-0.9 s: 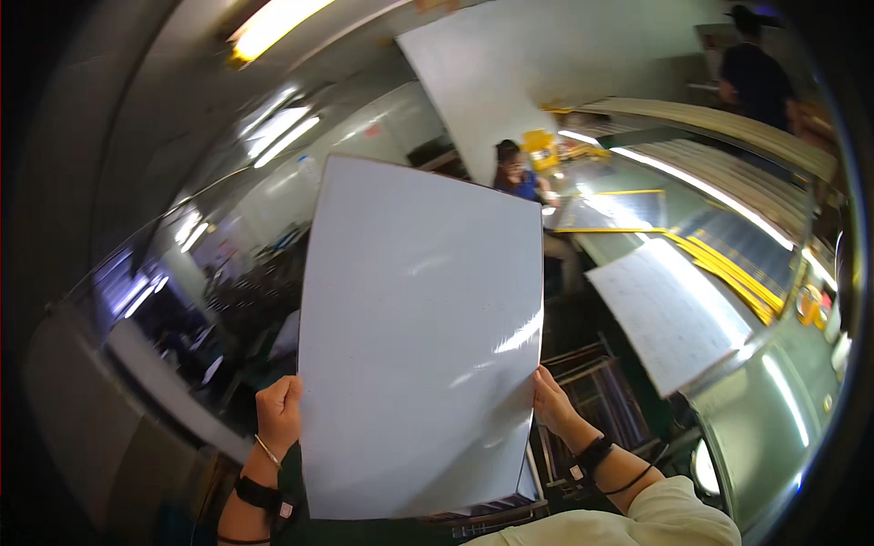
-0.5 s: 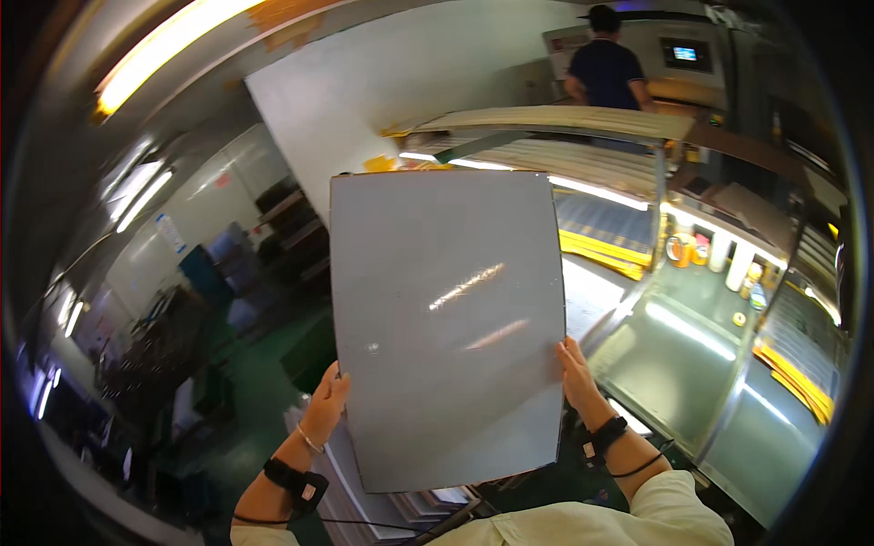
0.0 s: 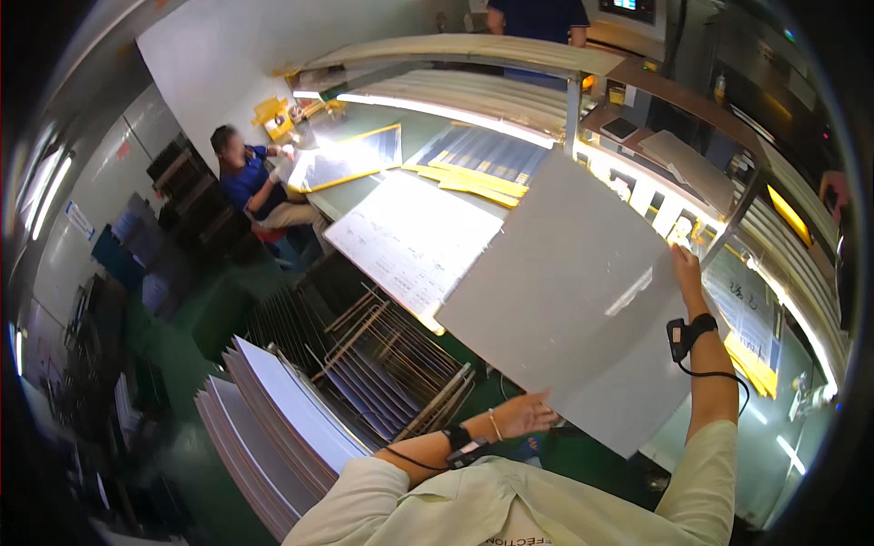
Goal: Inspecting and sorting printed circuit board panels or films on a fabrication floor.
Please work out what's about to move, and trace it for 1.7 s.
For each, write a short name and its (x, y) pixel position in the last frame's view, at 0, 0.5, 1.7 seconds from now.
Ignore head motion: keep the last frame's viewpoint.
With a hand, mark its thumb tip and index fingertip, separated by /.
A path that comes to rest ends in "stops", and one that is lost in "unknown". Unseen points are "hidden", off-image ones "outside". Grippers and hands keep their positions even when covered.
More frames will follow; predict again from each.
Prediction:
blank glossy white panel: (574, 307) (576, 353) (563, 309)
white panel with handwritten markings: (412, 243) (412, 243) (341, 195)
left hand: (545, 394)/(555, 400) (488, 409)/(486, 412) (393, 326)/(417, 316)
right hand: (673, 246)/(671, 250) (614, 331)/(621, 305) (442, 356)/(442, 348)

